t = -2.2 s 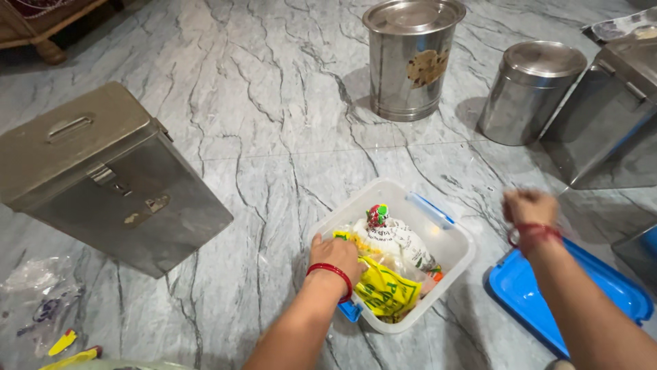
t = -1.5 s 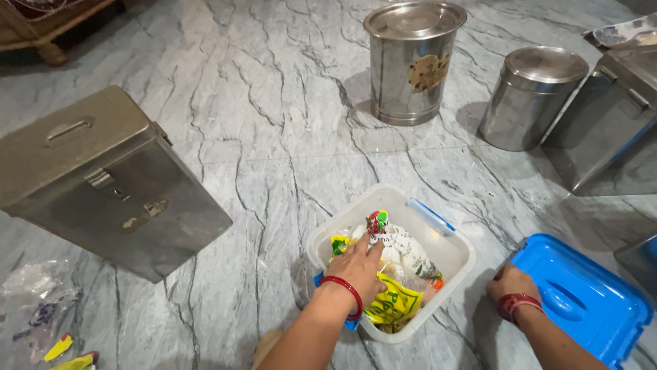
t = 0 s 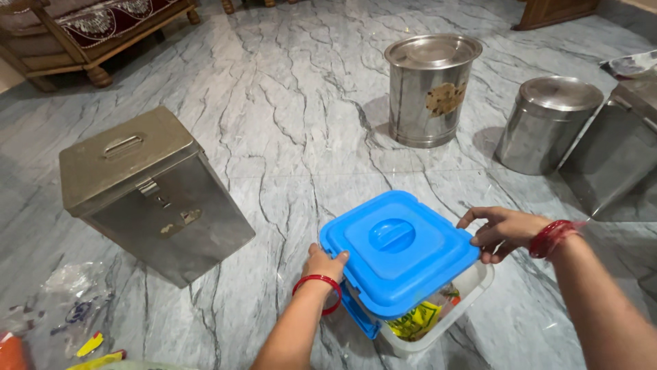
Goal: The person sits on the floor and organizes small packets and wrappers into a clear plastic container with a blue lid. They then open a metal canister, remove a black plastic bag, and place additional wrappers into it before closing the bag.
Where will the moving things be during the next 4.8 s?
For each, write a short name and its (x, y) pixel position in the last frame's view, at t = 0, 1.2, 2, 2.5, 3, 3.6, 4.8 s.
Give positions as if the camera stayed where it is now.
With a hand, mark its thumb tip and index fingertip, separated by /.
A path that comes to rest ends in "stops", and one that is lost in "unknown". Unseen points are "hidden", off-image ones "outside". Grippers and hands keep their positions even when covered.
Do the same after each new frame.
clear plastic container: (423, 298) (402, 337) (412, 330) (417, 315) (439, 294) (553, 332) hidden
blue plastic lid: (397, 250) (412, 273) (415, 267) (410, 268) (440, 259) (595, 294) hidden
left hand: (347, 253)/(315, 246) (360, 280)/(334, 291) (384, 262)/(356, 274) (369, 244)/(349, 273) (389, 233)/(396, 244) (584, 334)/(547, 314) (410, 297)/(401, 292)
right hand: (470, 242)/(461, 234) (470, 250)/(466, 235) (435, 253)/(451, 219) (427, 253)/(447, 222) (469, 216)/(478, 215) (569, 219)/(583, 206) (613, 317)/(622, 305)

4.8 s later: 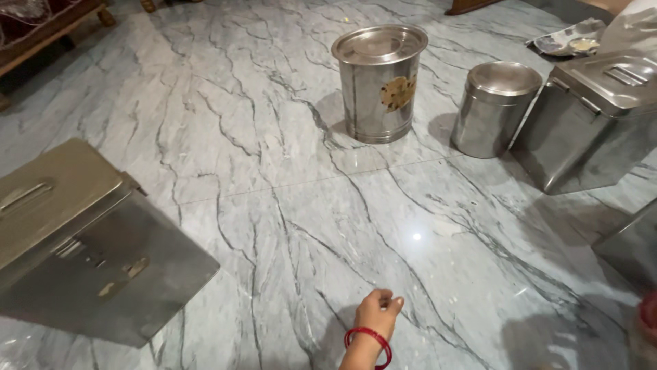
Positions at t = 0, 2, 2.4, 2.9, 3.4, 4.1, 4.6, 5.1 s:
small round steel canister: (491, 117) (474, 119) (453, 143) (400, 229) (415, 293) (423, 302) (426, 300) (437, 306)
round steel canister lid: (504, 79) (482, 87) (458, 106) (407, 207) (418, 266) (429, 270) (433, 272) (442, 276)
left hand: (399, 302)/(388, 296) (476, 113)/(448, 103) (446, 126)/(430, 126) (385, 233)/(387, 236) (392, 289)/(387, 299) (397, 252)/(390, 260) (400, 246)/(387, 258) (404, 254)/(396, 271)
right hand: (581, 286)/(586, 272) (471, 83)/(489, 83) (460, 103)/(473, 92) (421, 183)/(427, 173) (439, 245)/(442, 234) (451, 256)/(469, 246) (444, 257)/(465, 253) (451, 253)/(471, 245)

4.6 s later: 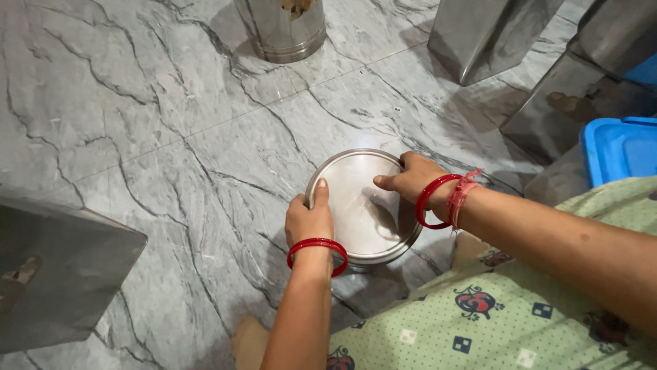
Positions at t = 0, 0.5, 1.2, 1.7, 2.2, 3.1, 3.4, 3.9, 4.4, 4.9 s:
small round steel canister: (364, 234) (377, 236) (400, 245) (422, 233) (423, 232) (427, 231) (424, 232) (423, 232) (431, 220) (424, 226)
round steel canister lid: (364, 205) (376, 207) (409, 226) (409, 220) (430, 208) (475, 207) (484, 211) (485, 211) (516, 224) (517, 236)
left hand: (322, 182)/(312, 198) (329, 190)/(326, 210) (358, 190)/(366, 206) (427, 289)/(399, 195) (428, 283)/(403, 192) (416, 282)/(397, 193) (417, 281)/(396, 190) (416, 281)/(392, 191) (404, 276)/(371, 196) (396, 253)/(370, 217)
right hand: (375, 181)/(398, 169) (382, 174)/(403, 157) (347, 191)/(375, 190) (408, 221)/(417, 196) (408, 224)/(427, 195) (438, 224)/(427, 195) (447, 223)/(430, 193) (449, 224)/(425, 195) (519, 251)/(488, 238) (547, 233)/(540, 240)

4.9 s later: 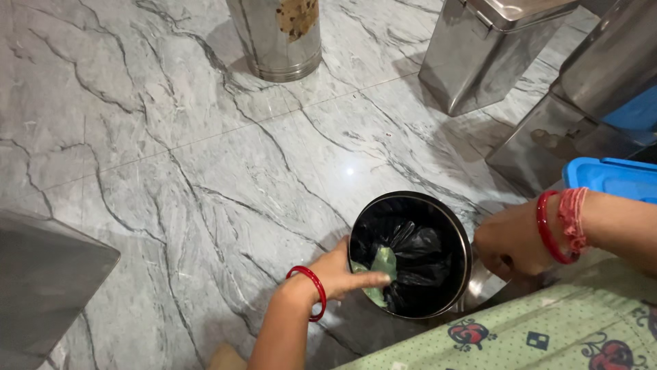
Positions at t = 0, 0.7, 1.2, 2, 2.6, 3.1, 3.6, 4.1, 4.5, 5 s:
small round steel canister: (409, 255) (354, 222) (341, 225) stops
round steel canister lid: (488, 277) (487, 239) (642, 149) (579, 201) stops
small green bag of grains: (378, 273) (378, 273) (320, 225) (318, 212) (316, 200) (323, 203) (348, 206) (342, 227) (321, 212) (324, 199)
knotted black plastic bag: (419, 259) (419, 259) (419, 259) (419, 259) (419, 259) (419, 259) (419, 259) (419, 259) (347, 224) (345, 237)
left hand: (380, 281)/(356, 243) (287, 209)/(290, 208) (311, 195)/(290, 195) (329, 203)/(322, 192) (293, 188)/(291, 182) (308, 178)/(310, 175) (348, 187)/(343, 181) (350, 222)/(330, 213) (324, 205)/(304, 202) (319, 191)/(314, 200)
right hand: (525, 268)/(520, 275) (531, 243)/(518, 228) (618, 175)/(621, 158) (534, 187)/(547, 186) (359, 225)/(350, 197) (347, 234)/(350, 207) (349, 236)/(350, 219) (354, 223)/(354, 204) (358, 255)/(357, 234) (359, 244)/(353, 235)

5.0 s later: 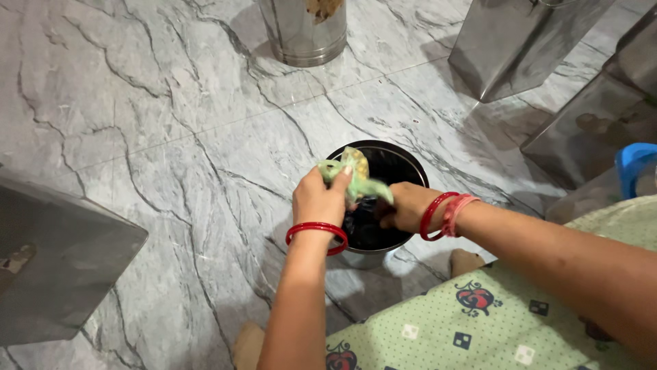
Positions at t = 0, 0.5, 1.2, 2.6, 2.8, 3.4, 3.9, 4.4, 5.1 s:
small green bag of grains: (354, 177) (348, 175) (353, 177) (292, 167) (298, 175) (327, 183) (338, 188) (345, 186) hidden
knotted black plastic bag: (372, 218) (374, 213) (374, 213) (381, 179) (380, 180) (405, 167) (408, 163) (479, 87) (453, 133)
blue and white packet: hidden hidden hidden hidden hidden hidden (358, 229) (358, 229) (375, 210)
left hand: (347, 170)/(341, 180) (321, 155)/(334, 158) (329, 157)/(350, 164) (270, 156)/(266, 150) (275, 160)/(273, 156) (309, 161)/(306, 160) (324, 172)/(317, 165) (333, 165)/(326, 165) (370, 230)/(361, 220)
right hand: (385, 226)/(378, 217) (385, 216)/(378, 209) (390, 221)/(382, 213) (404, 133)/(402, 117) (405, 130)/(403, 114) (439, 88)/(448, 63) (444, 76)/(455, 49) (553, 32)/(578, 6) (495, 93)/(497, 80)

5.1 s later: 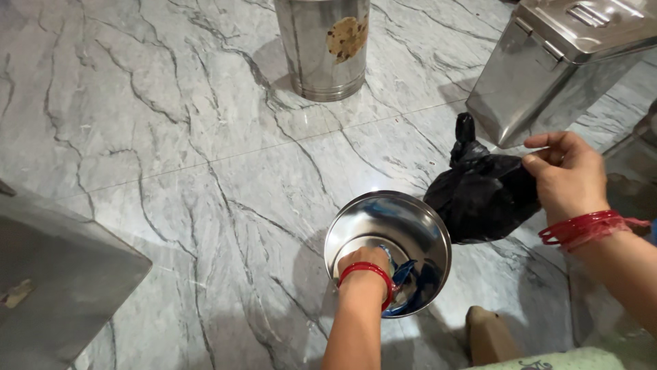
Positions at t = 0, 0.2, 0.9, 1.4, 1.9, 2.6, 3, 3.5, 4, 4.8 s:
small round steel canister: (388, 254) (388, 254) (397, 254) (394, 259) (397, 262) (392, 276) stops
knotted black plastic bag: (480, 193) (478, 200) (503, 247) stops
blue and white packet: (396, 272) (394, 267) (382, 252) (378, 255) (403, 241) (351, 215) (354, 213) (362, 209) (359, 210) (377, 192)
left hand: (387, 287)/(377, 275) (387, 294)/(375, 282) (406, 292)/(404, 279) (410, 288)/(401, 272) (392, 222)/(404, 226) (312, 205)/(328, 192) (318, 197)/(338, 195) (358, 204)/(361, 199) (345, 196)/(349, 194) (378, 212)/(369, 185)
right hand: (528, 159)/(531, 145) (515, 171)/(517, 156) (437, 240)/(436, 208) (437, 244)/(432, 212) (435, 230)/(430, 200) (393, 200)/(376, 188) (383, 221)/(385, 211) (388, 218)/(393, 207) (394, 193)/(382, 203) (393, 233)/(415, 181)

